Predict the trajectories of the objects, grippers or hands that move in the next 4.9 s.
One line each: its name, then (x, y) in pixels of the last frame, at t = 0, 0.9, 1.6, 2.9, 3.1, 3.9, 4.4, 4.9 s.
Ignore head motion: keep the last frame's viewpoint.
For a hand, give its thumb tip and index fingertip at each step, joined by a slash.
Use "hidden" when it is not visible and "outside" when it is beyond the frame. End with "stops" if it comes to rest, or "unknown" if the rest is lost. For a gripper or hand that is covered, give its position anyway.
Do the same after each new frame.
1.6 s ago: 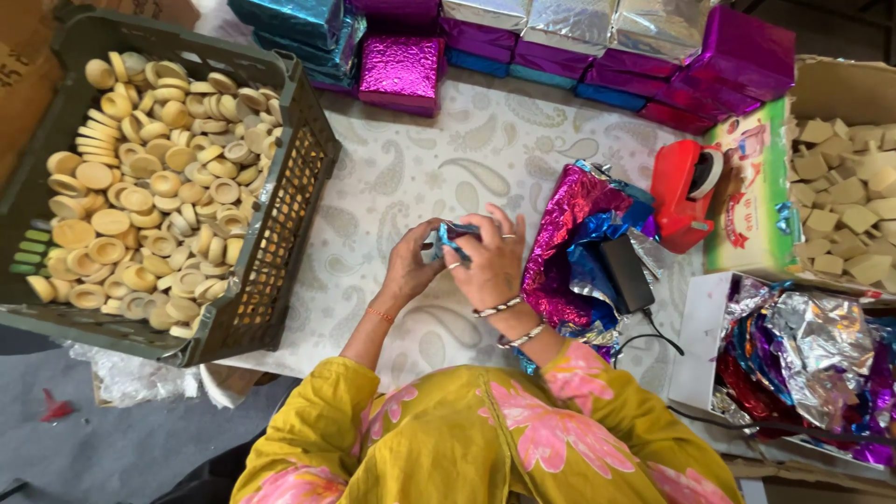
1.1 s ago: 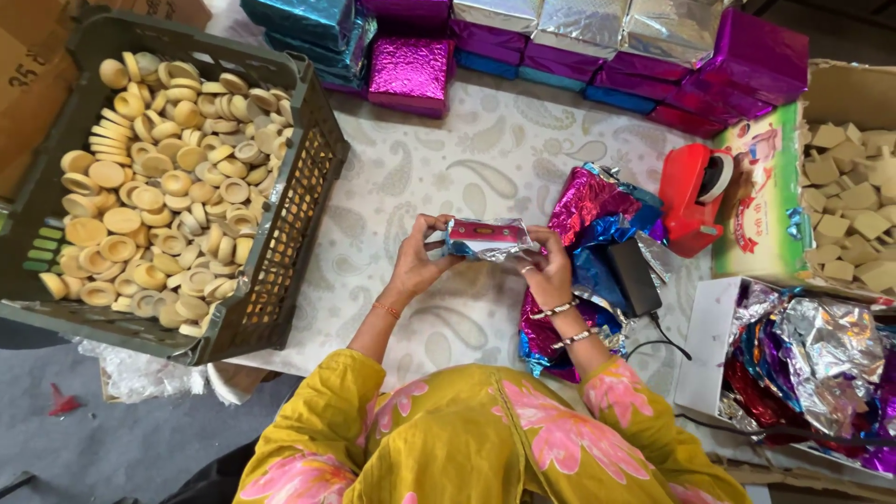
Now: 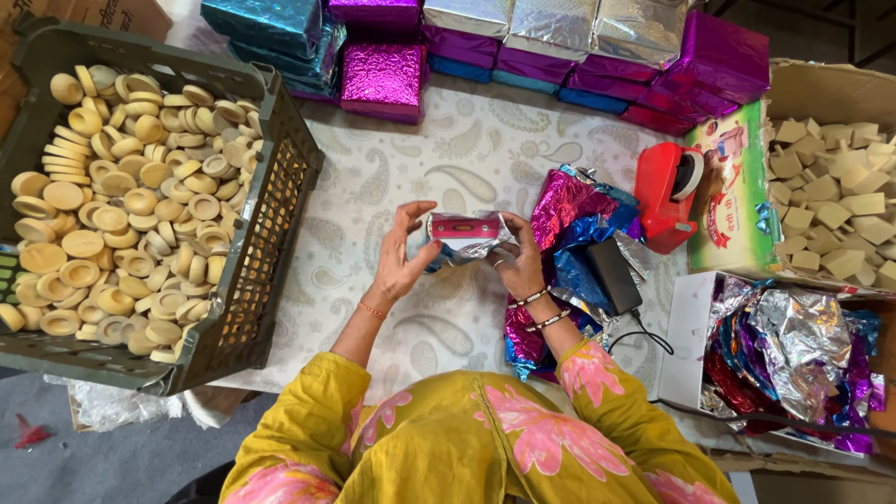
left hand: (438, 247)/(432, 208) (437, 229)/(429, 197) (471, 211)/(480, 210) (447, 245)/(438, 235) (451, 238)/(435, 221) (441, 248)/(453, 241) (438, 245)/(449, 243) (446, 249)/(445, 239)
right hand: (488, 256)/(501, 215) (493, 263)/(502, 215) (488, 262)/(500, 216) (486, 242)/(489, 237) (482, 241)/(489, 238) (487, 245)/(483, 236) (482, 249)/(480, 240) (479, 240)/(481, 227)

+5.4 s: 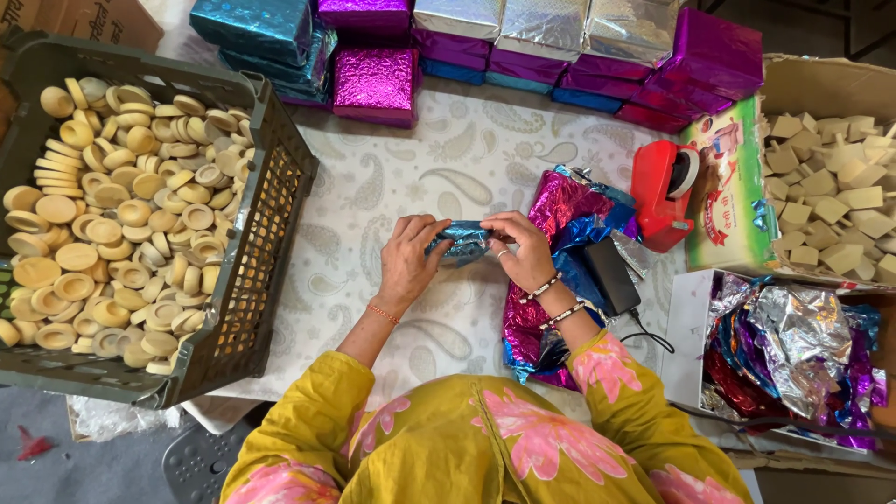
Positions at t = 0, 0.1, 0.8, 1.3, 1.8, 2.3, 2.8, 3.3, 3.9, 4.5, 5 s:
left hand: (449, 242)/(447, 221) (449, 242)/(448, 222) (449, 243)/(448, 231) (451, 250)/(447, 227) (440, 250)/(445, 245) (451, 266)/(451, 239) (444, 258)/(451, 242) (440, 251)/(448, 237) stops
right hand: (493, 242)/(483, 226) (489, 243)/(481, 224) (492, 245)/(485, 241) (480, 247)/(479, 226) (486, 250)/(480, 240) (487, 254)/(479, 242) (492, 256)/(480, 240) (496, 236)/(497, 221) (591, 221)/(593, 218) (670, 214)/(672, 217) (667, 217)/(667, 219)

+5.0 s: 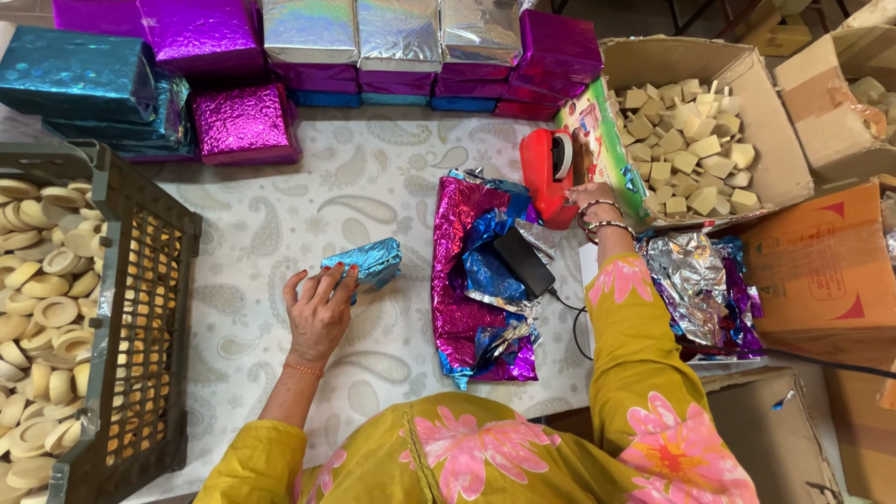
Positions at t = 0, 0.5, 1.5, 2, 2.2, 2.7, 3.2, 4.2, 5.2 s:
right hand: (568, 193)/(568, 194) (575, 200)/(574, 195) (575, 202)/(573, 210) (571, 208)/(571, 213) (568, 208)/(570, 212) (539, 205)/(538, 210) (375, 259)/(378, 264) (383, 265)/(393, 280) (409, 287)/(410, 293)

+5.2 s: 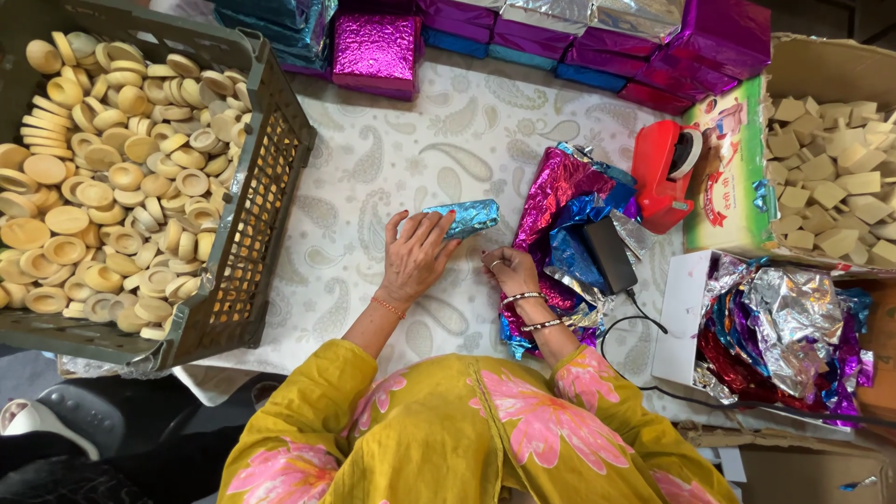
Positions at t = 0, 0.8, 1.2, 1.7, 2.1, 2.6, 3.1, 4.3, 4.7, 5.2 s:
small box wrapped in blue foil: (461, 220) (442, 201) (441, 186) (469, 215) (464, 245) (471, 251) (468, 251) (465, 238) (478, 227) (474, 232)
left hand: (453, 240)/(449, 213) (441, 227)/(418, 174) (405, 212)/(402, 200) (438, 255)/(426, 228) (388, 204)/(403, 196) (451, 236)/(449, 217) (428, 199)/(437, 178) (471, 263)/(461, 212) (489, 241)/(477, 226) (486, 228)/(478, 228)
right hand: (485, 256)/(484, 262) (487, 259)/(486, 264) (471, 251)/(466, 239) (479, 245)/(482, 243) (478, 266)/(485, 231) (481, 271)/(483, 232) (478, 273)/(484, 229) (497, 248)/(500, 233) (508, 247)/(505, 234) (505, 249)/(496, 237)

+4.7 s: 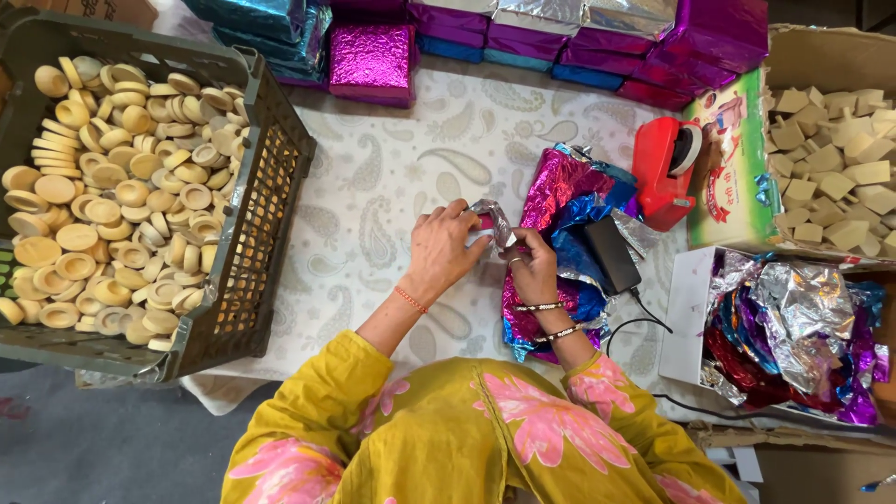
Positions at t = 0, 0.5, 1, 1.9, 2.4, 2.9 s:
small box wrapped in blue foil: (477, 230) (473, 234) (475, 235) (445, 234) (429, 229) (435, 237)
left hand: (488, 243)/(475, 228) (485, 230)/(477, 230) (484, 223)/(477, 221) (437, 256)/(425, 224) (421, 252)/(419, 249) (395, 265)/(359, 248)
right hand: (508, 248)/(504, 235) (504, 250)/(495, 238) (485, 256)/(491, 210) (492, 228)/(504, 197) (480, 253)/(492, 243) (477, 242)/(477, 241)

